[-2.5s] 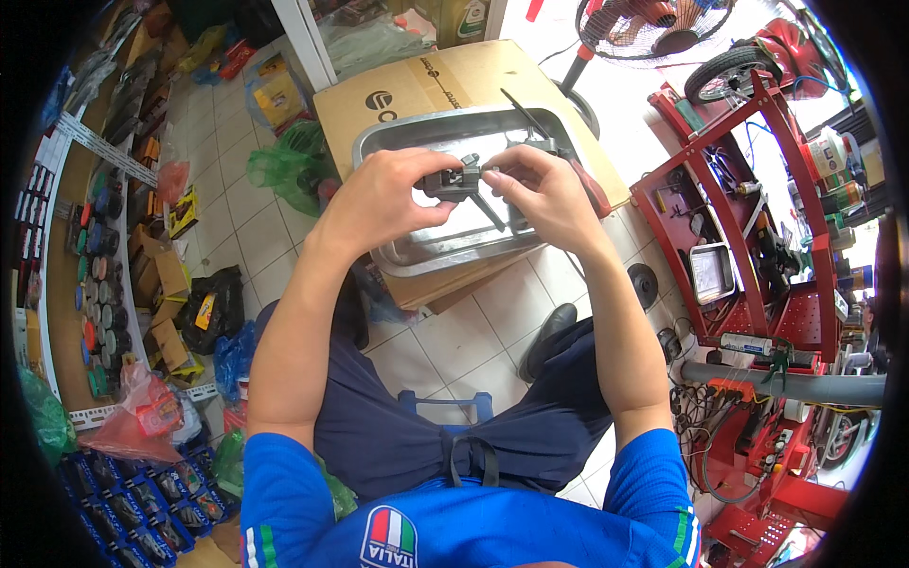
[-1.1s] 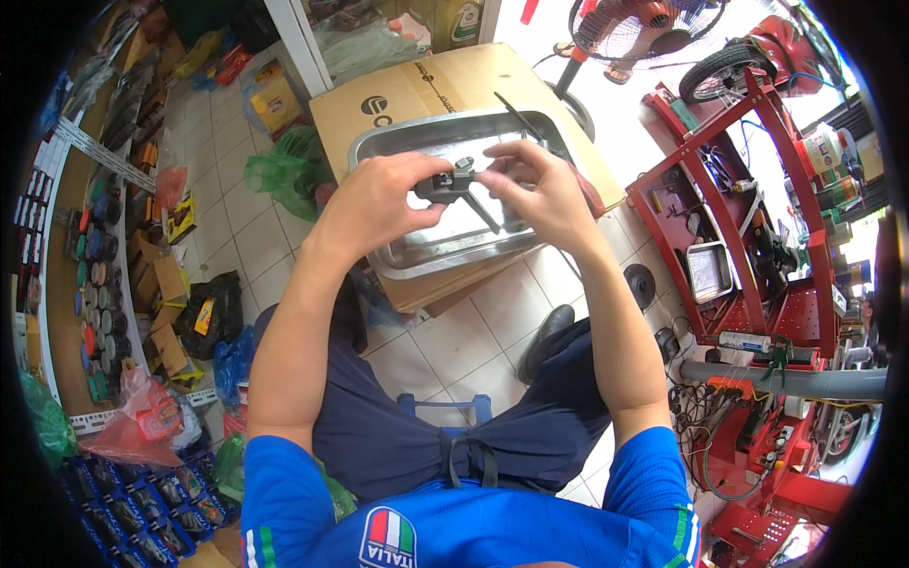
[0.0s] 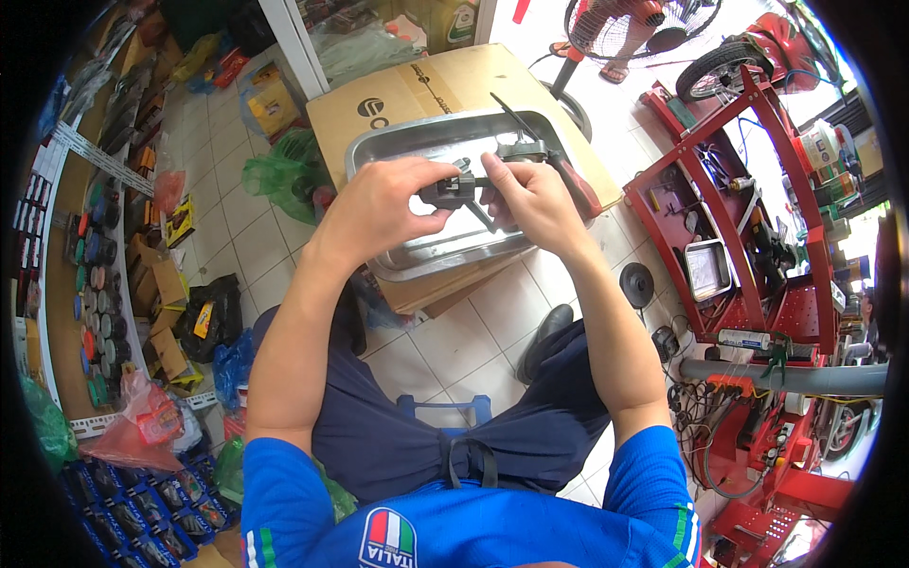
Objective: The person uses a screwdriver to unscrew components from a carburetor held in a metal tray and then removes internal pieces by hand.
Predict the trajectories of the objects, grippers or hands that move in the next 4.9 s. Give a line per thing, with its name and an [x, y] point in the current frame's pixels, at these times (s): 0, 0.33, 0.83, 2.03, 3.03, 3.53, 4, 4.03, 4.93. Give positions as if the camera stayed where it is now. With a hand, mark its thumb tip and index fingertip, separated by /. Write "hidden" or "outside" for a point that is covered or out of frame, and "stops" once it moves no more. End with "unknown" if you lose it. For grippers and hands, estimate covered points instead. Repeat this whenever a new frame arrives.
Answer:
right hand: [483, 160]/[488, 201] [481, 177]/[484, 180] [491, 156]/[490, 175] [475, 171]/[483, 191] [473, 171]/[479, 194] [479, 174]/[481, 172] [474, 172]/[483, 198] [474, 174]/[483, 195] [471, 179]/[478, 192]

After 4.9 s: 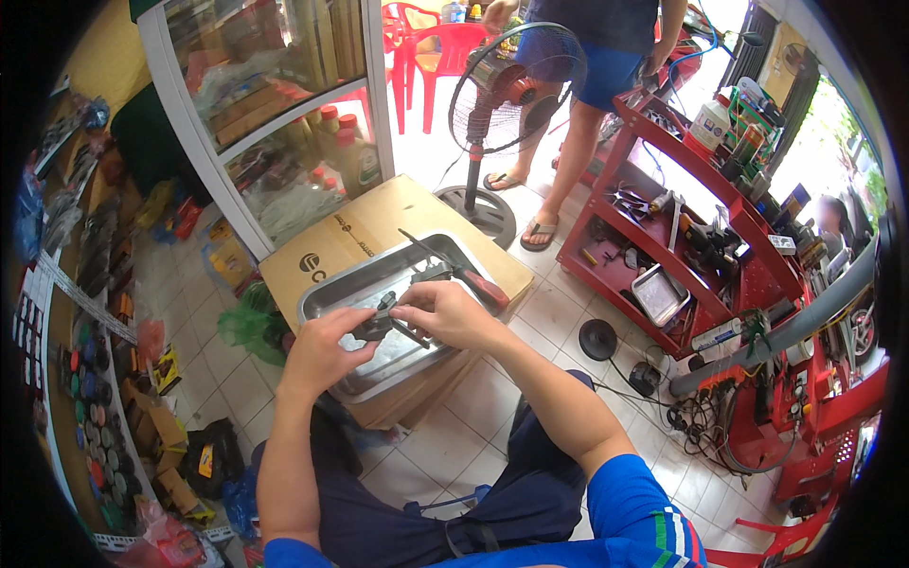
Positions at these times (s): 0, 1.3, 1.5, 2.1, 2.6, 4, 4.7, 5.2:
dark metal tool body with hex nut and screw: [374, 327] [363, 323] [364, 323] [367, 325] [369, 322] [360, 322] [385, 298] [385, 297]
short black bolt: hidden hidden hidden hidden [398, 305] [379, 347] [372, 339] [372, 339]
left hand: [373, 343]/[374, 310] [362, 342]/[362, 309] [363, 343]/[361, 310] [365, 344]/[362, 311] [368, 342]/[366, 311] [359, 335]/[359, 297] [360, 313]/[358, 288] [356, 296]/[358, 276]
right hand: [395, 310]/[405, 318] [386, 302]/[397, 308] [389, 310]/[396, 302] [389, 293]/[403, 325] [399, 315]/[404, 303] [393, 342]/[393, 323] [406, 296]/[399, 276] [404, 299]/[400, 274]

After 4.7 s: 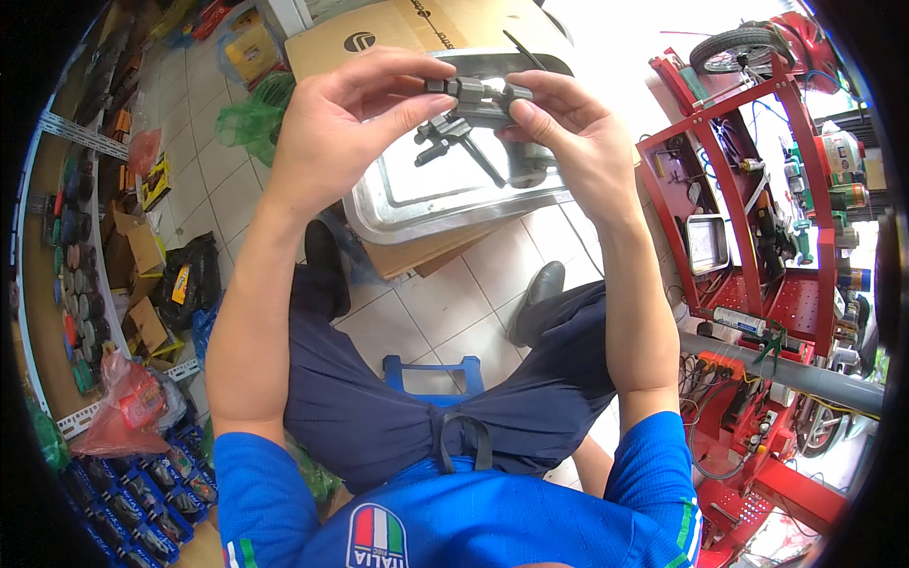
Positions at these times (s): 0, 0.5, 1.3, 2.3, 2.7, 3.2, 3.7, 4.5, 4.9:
dark metal tool body with hex nut and screw: [481, 99] [479, 99] [473, 106] [461, 116] [474, 109] [469, 112] [485, 100] [479, 108] [470, 112]
left hand: [436, 108]/[444, 72] [436, 83]/[443, 59] [434, 74]/[454, 54] [427, 73]/[441, 52] [441, 82]/[443, 53] [435, 82]/[444, 50] [442, 89]/[448, 44] [439, 90]/[439, 44] [433, 84]/[445, 49]
right hand: [515, 107]/[506, 80] [509, 110]/[509, 78] [503, 114]/[503, 86] [495, 119]/[493, 91] [505, 112]/[501, 87] [501, 112]/[498, 88] [516, 102]/[511, 82] [507, 109]/[503, 87] [503, 112]/[499, 89]

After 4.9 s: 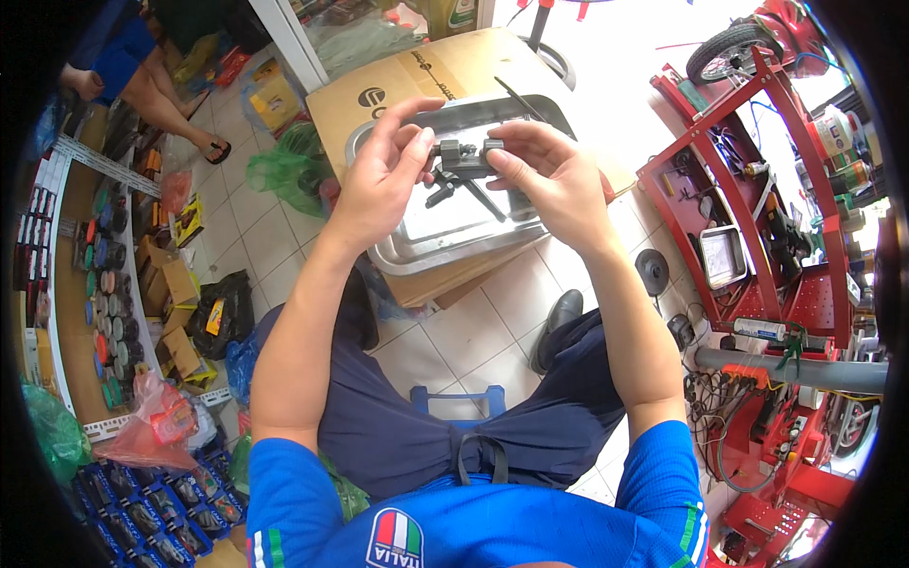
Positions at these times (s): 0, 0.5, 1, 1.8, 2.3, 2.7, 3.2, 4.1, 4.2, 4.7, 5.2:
dark metal tool body with hex nut and screw: [466, 158] [474, 151] [464, 158] [463, 156] [470, 155] [468, 155] [460, 177] [453, 217] [450, 219] [448, 222] [467, 169]
left hand: [432, 137]/[441, 104] [430, 143]/[432, 97] [428, 135]/[441, 107] [429, 135]/[436, 106] [438, 151]/[435, 111] [431, 142]/[432, 115] [425, 145]/[422, 128] [433, 198]/[431, 183] [429, 195]/[429, 179] [427, 227]/[430, 200] [435, 176]/[435, 140]
right hand: [492, 155]/[490, 134] [497, 151]/[494, 131] [491, 156]/[486, 135] [490, 156]/[486, 136] [492, 153]/[490, 136] [493, 153]/[490, 135] [481, 174]/[478, 162] [467, 211]/[472, 201] [467, 212]/[472, 200] [465, 220]/[466, 206] [490, 162]/[476, 155]

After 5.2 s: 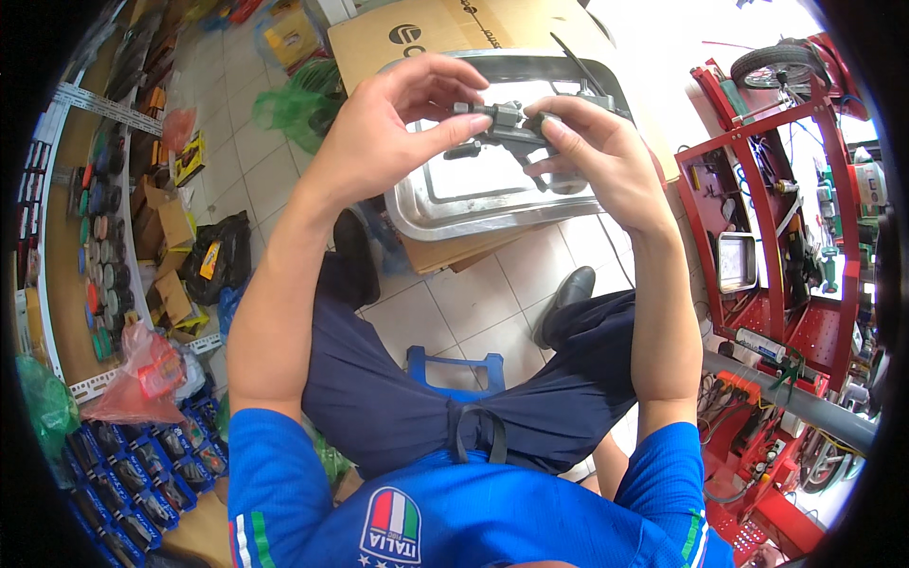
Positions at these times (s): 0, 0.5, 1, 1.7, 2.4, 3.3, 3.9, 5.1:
dark metal tool body with hex nut and screw: [514, 128] [504, 122] [521, 115] [508, 125] [512, 121] [529, 117] [537, 117] [530, 122]
left hand: [477, 130]/[482, 89] [466, 78]/[477, 65] [481, 123]/[483, 55] [471, 83]/[489, 71] [472, 90]/[483, 59] [486, 101]/[497, 60] [485, 98]/[490, 54] [481, 118]/[486, 52]
right hand: [544, 124]/[525, 113] [533, 129]/[520, 107] [550, 116]/[533, 102] [533, 126]/[521, 107] [537, 125]/[524, 104] [555, 122]/[543, 99] [561, 120]/[548, 95] [555, 123]/[539, 102]

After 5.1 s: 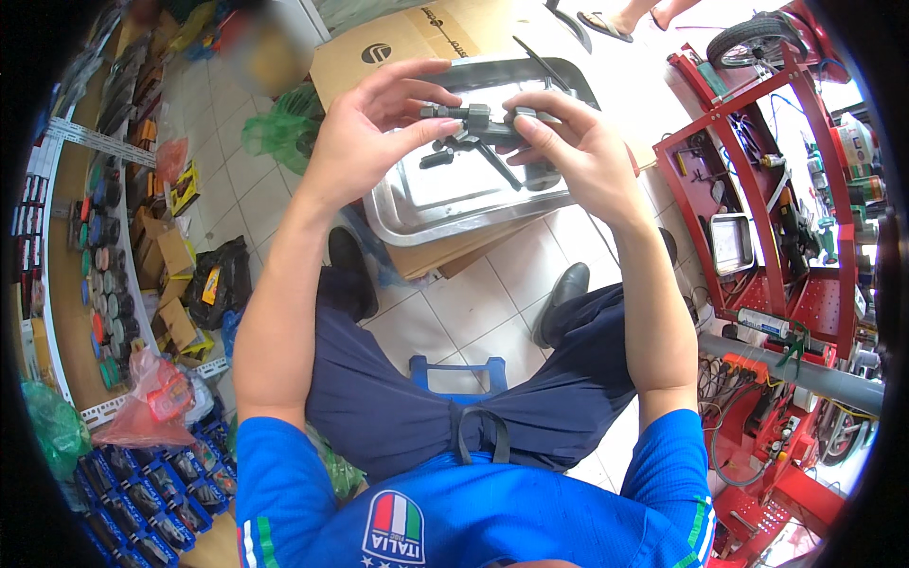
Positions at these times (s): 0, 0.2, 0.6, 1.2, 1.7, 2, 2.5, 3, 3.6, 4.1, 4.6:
dark metal tool body with hex nut and screw: [494, 125] [492, 124] [478, 136] [483, 132] [496, 124] [491, 123] [494, 126] [499, 124] [496, 128] [499, 123] [491, 130]
left hand: [448, 127]/[447, 64] [445, 107]/[453, 67] [436, 96]/[450, 73] [438, 104]/[462, 75] [451, 115]/[446, 55] [446, 101]/[448, 51] [445, 101]/[448, 67] [445, 102]/[442, 49] [443, 92]/[461, 77] [447, 98]/[457, 65] [442, 87]/[457, 71]

